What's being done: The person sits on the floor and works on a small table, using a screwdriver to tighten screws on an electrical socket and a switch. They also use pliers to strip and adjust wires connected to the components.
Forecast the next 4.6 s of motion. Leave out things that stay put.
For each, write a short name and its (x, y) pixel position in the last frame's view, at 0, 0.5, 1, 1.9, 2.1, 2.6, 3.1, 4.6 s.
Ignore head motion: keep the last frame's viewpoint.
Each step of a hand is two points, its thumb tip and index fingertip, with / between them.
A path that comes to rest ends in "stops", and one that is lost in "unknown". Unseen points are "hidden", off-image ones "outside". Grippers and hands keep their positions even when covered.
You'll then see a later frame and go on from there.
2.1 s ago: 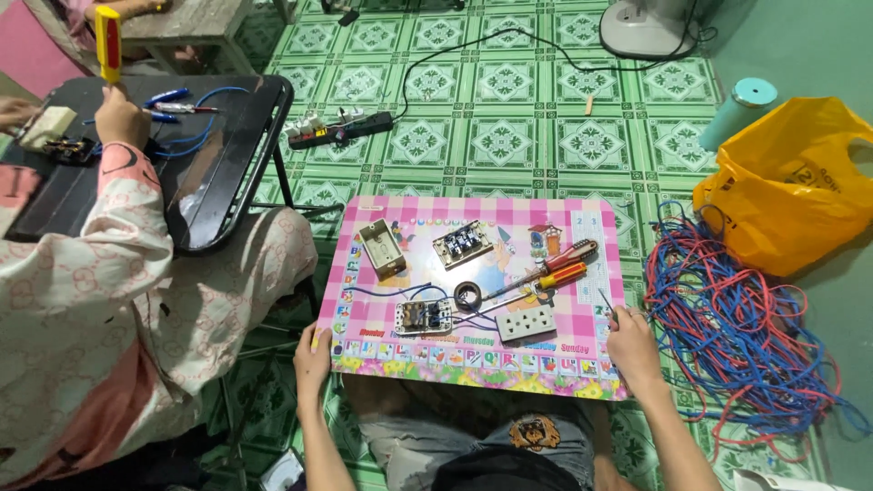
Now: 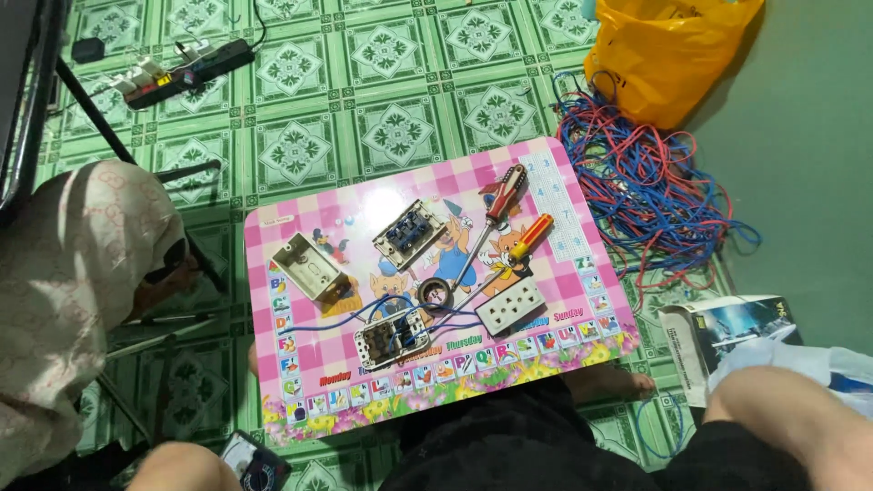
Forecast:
cream switch plate with dark blue terminals: (411, 233) (411, 233) (411, 233) (404, 244) (407, 245) (412, 234) (415, 229) (414, 264)
small green-handled screwdriver: hidden hidden hidden (459, 232) (464, 232) (463, 226) (464, 221) (453, 252)

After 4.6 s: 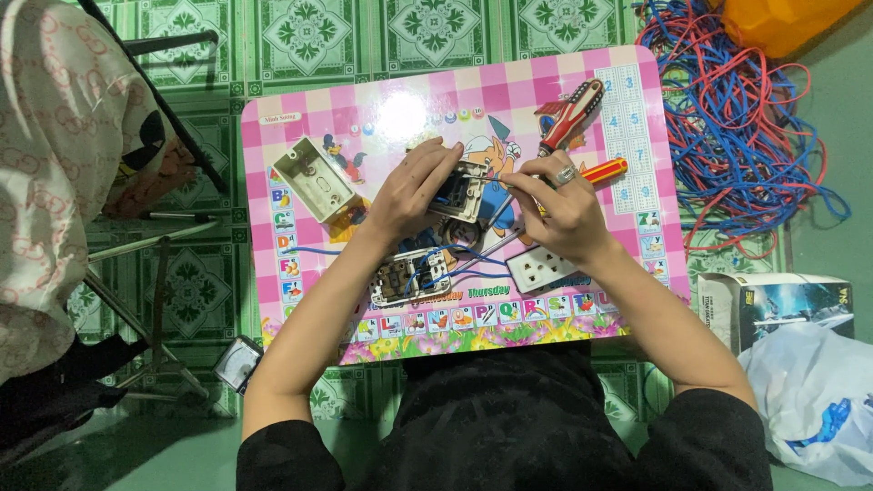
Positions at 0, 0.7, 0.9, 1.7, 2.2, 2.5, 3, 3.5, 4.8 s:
small green-handled screwdriver: (507, 183) (504, 180) (502, 177) (493, 169) (499, 173) (502, 176) (504, 172) (499, 187) (500, 199)
left hand: (447, 176)/(466, 145) (449, 175)/(463, 156) (455, 174)/(455, 164) (459, 172)/(460, 168) (448, 171)/(465, 160) (454, 175)/(463, 163) (462, 184)/(454, 157) (448, 172)/(446, 176) (441, 185)/(444, 188)
right hand: (511, 184)/(503, 179) (508, 183)/(502, 178) (510, 185)/(506, 179) (482, 188)/(481, 180) (471, 177)/(471, 172) (487, 179)/(482, 163) (502, 171)/(497, 169) (491, 185)/(489, 182) (484, 195)/(485, 199)

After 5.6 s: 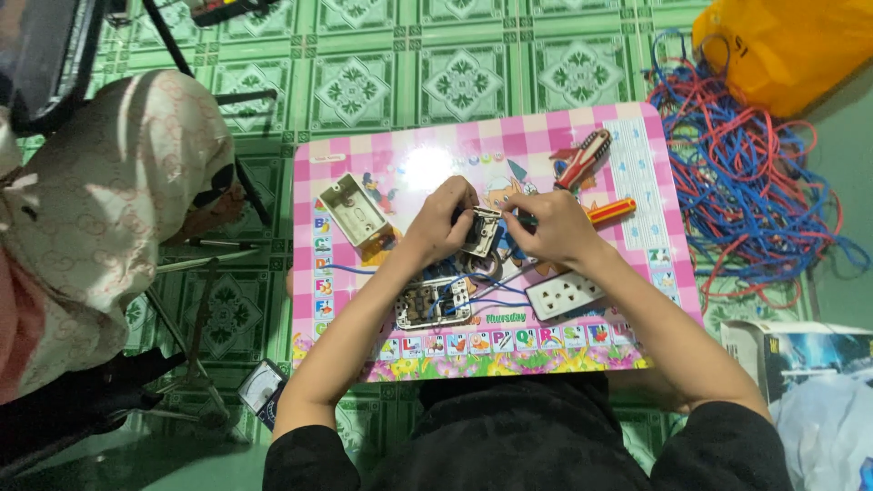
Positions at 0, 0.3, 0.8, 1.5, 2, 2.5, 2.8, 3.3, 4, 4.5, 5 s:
cream switch plate with dark blue terminals: (475, 230) (474, 218) (471, 219) stops
small green-handled screwdriver: (520, 215) (508, 200) (509, 206) (513, 200) (513, 204) (513, 206) (512, 204) (507, 202) (504, 202) (505, 200) (512, 203)
left hand: (470, 211)/(466, 212) (470, 204)/(465, 199) (468, 204)/(459, 203) (465, 199)/(464, 195) (467, 202)/(467, 200) (465, 205)/(462, 206) stops
right hand: (504, 217)/(506, 218) (500, 205)/(501, 201) (501, 207)/(491, 203) (499, 202)/(488, 198) (501, 207)/(493, 204) stops

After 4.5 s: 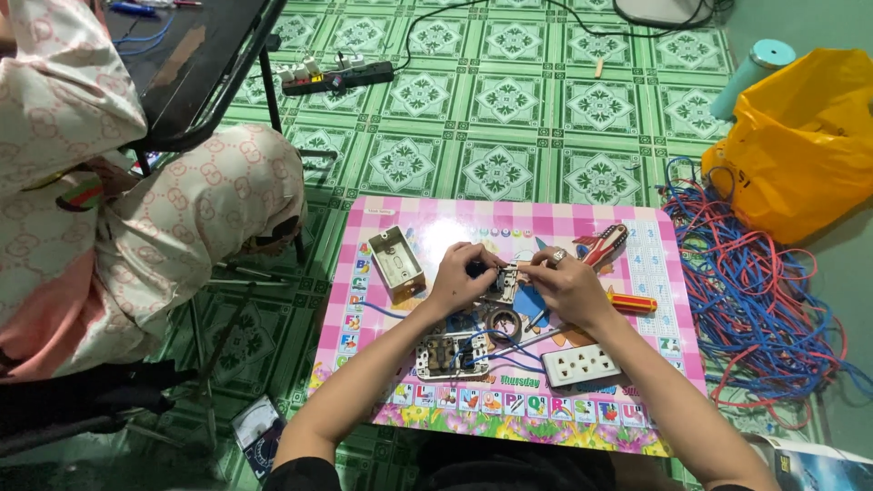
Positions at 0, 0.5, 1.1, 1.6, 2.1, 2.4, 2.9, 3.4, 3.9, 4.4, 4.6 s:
cream switch plate with dark blue terminals: (495, 281) (497, 279) (496, 284) (496, 286) (497, 286) (493, 293) (498, 306) (497, 303) (495, 294) (495, 289) (495, 287)
small green-handled screwdriver: (532, 271) (539, 274) (533, 275) (531, 278) (532, 277) (531, 289) (538, 303) (539, 299) (542, 287) stops
left hand: (496, 270)/(493, 270) (496, 270)/(493, 269) (496, 272)/(493, 272) (496, 273)/(494, 274) (495, 274)/(494, 276) (494, 283)/(492, 281) (494, 292)/(490, 295) (494, 291)/(492, 295) (497, 279)/(494, 278) stops
right hand: (533, 278)/(524, 273) (533, 276)/(525, 272) (532, 276)/(525, 272) (538, 280)/(529, 278) (535, 281)/(527, 275) (532, 290)/(530, 286) (533, 301)/(529, 301) (535, 298)/(530, 299) (530, 288)/(526, 286) stops

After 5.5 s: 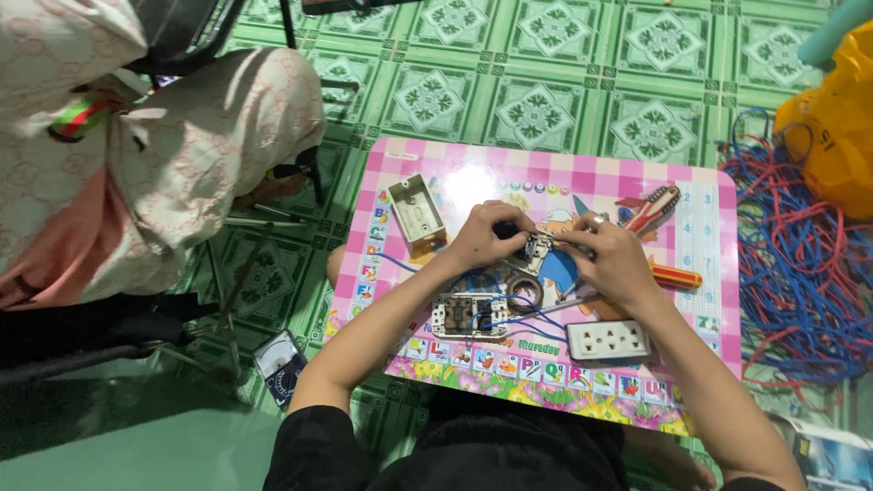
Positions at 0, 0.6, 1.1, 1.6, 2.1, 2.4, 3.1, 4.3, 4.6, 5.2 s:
left hand: (530, 235)/(530, 232) (533, 245)/(535, 245) (529, 241)/(540, 241) (532, 243)/(543, 246) (533, 243)/(552, 235) (533, 243)/(550, 242) (534, 240)/(543, 242) (538, 244)/(536, 249) stops

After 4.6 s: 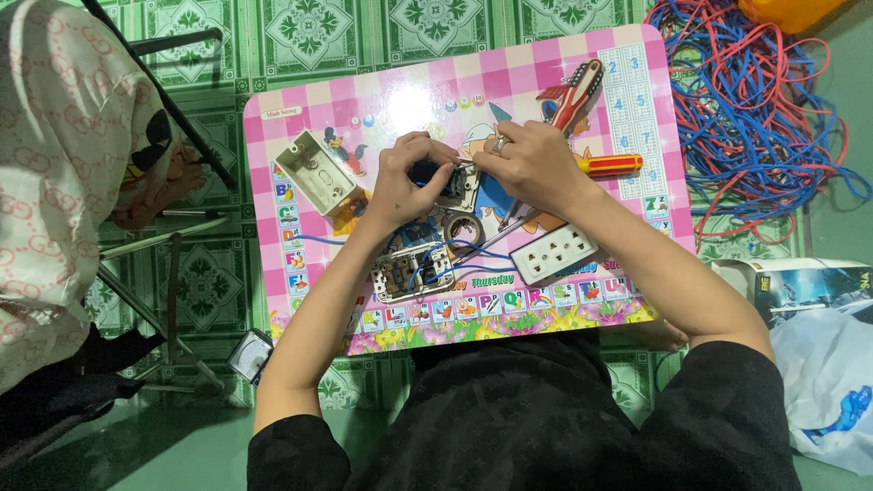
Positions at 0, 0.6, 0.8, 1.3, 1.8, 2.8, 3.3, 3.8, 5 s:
small green-handled screwdriver: (477, 164) (475, 161) (474, 162) (487, 161) (495, 159) (509, 141) stops
left hand: (453, 162)/(452, 169) (452, 161)/(451, 168) (453, 161)/(452, 169) (451, 159)/(452, 161) (471, 199)/(459, 154) (461, 197)/(461, 154) (462, 188)/(462, 148) stops
right hand: (479, 155)/(484, 161) (470, 158)/(480, 160) (473, 159)/(483, 162) (458, 198)/(470, 160) (461, 189)/(459, 156) (498, 151)/(497, 135) (505, 141)/(493, 141) stops

